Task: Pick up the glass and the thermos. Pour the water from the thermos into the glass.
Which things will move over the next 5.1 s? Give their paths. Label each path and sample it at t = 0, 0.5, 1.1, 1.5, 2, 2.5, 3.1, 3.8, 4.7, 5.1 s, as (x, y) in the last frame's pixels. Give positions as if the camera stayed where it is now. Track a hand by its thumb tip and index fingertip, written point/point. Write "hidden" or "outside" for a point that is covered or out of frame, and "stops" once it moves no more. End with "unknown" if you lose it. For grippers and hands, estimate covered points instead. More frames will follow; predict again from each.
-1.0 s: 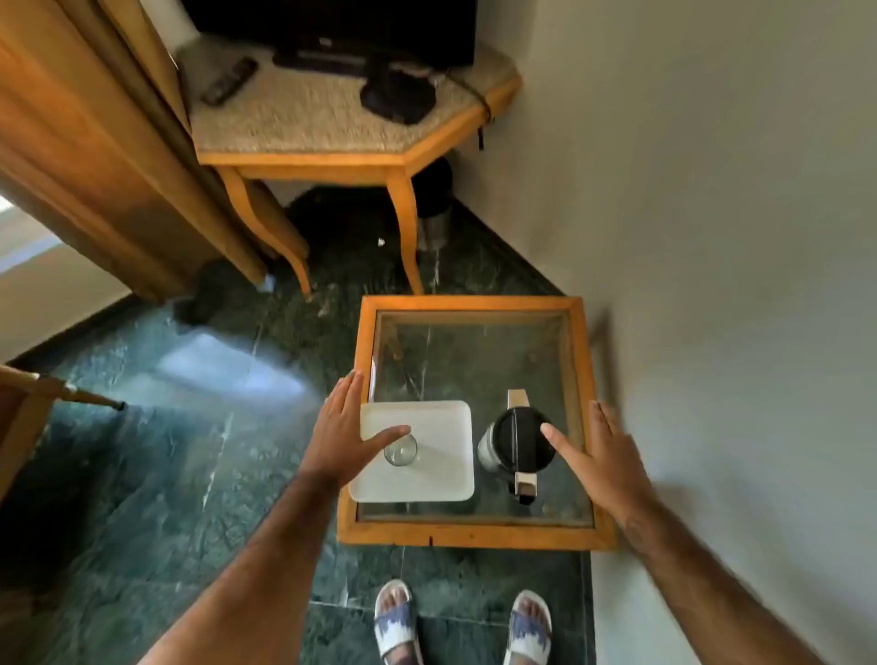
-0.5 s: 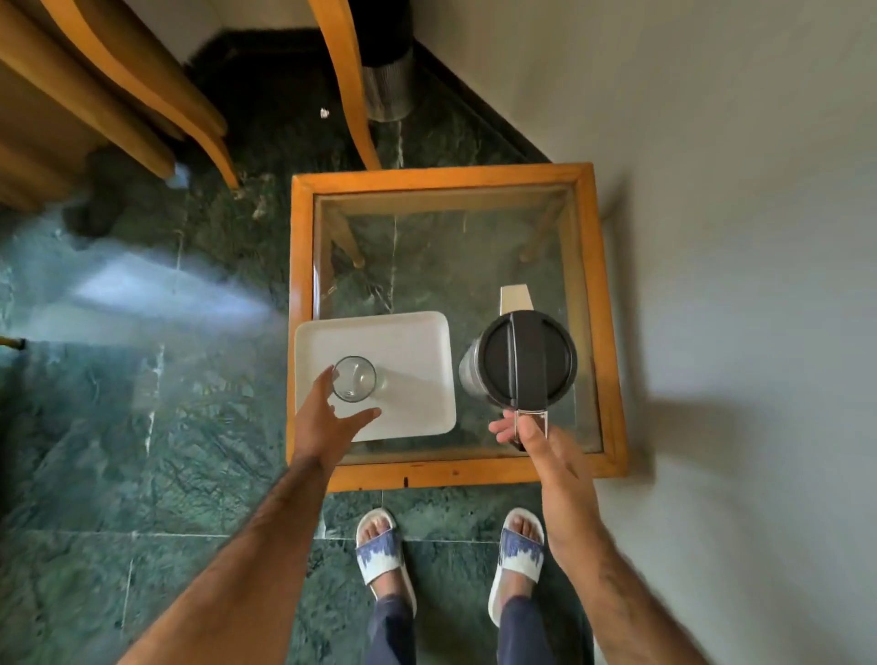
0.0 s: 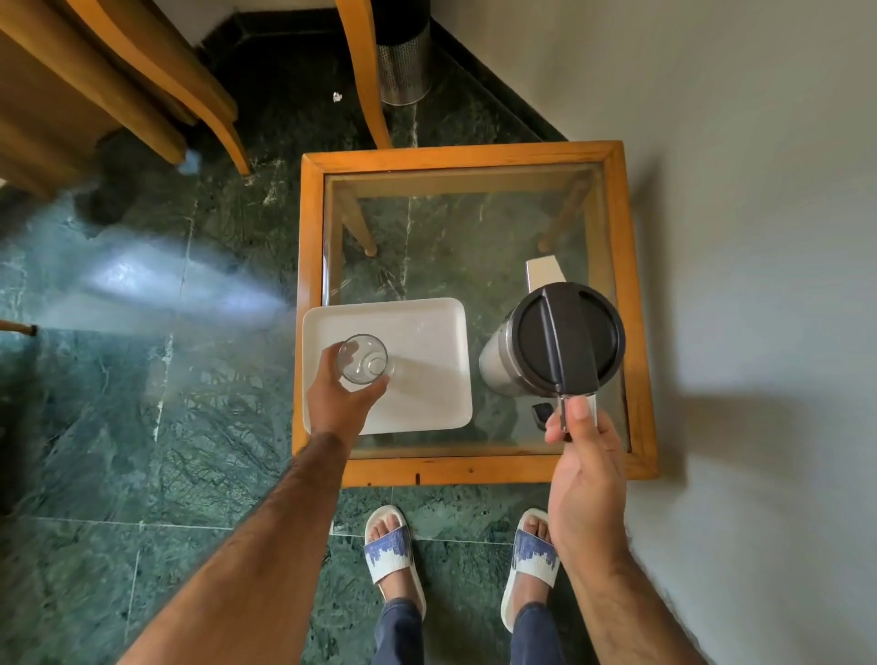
clear drinking glass: (364, 361) (347, 352) hidden hidden hidden hidden hidden hidden hidden hidden
steel thermos with black lid: (552, 346) (591, 336) hidden hidden hidden hidden hidden hidden hidden hidden
left hand: (388, 380)/(357, 351) (387, 379)/(350, 329) unknown
right hand: (577, 395)/(558, 428) (677, 327)/(650, 370) unknown

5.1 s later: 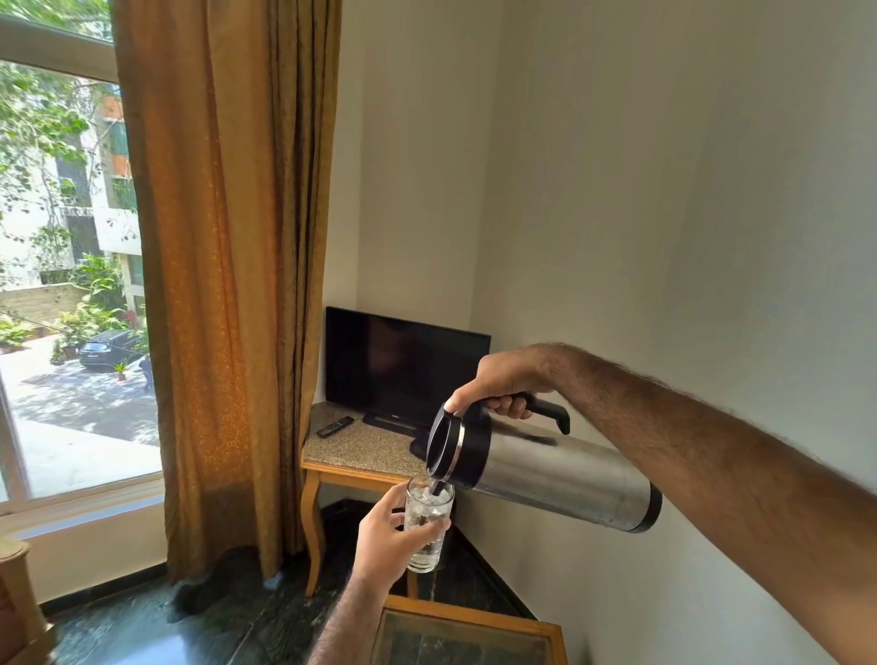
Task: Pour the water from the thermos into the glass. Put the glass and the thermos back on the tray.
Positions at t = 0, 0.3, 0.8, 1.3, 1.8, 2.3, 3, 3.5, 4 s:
clear drinking glass: (428, 525) (427, 525) (425, 521) (423, 508) (417, 536) (403, 649) outside outside outside
steel thermos with black lid: (541, 470) (540, 467) (535, 470) (511, 498) (504, 546) (519, 645) outside outside outside
left hand: (449, 525)/(425, 489) (449, 524)/(426, 487) (447, 522)/(423, 485) (446, 513)/(422, 478) (438, 551)/(414, 518) outside/(400, 635) outside outside outside
right hand: (446, 408)/(493, 403) (446, 408)/(491, 401) (446, 411)/(493, 405) (497, 366)/(533, 425) (538, 501)/(539, 526) (558, 647)/(545, 650) outside outside outside

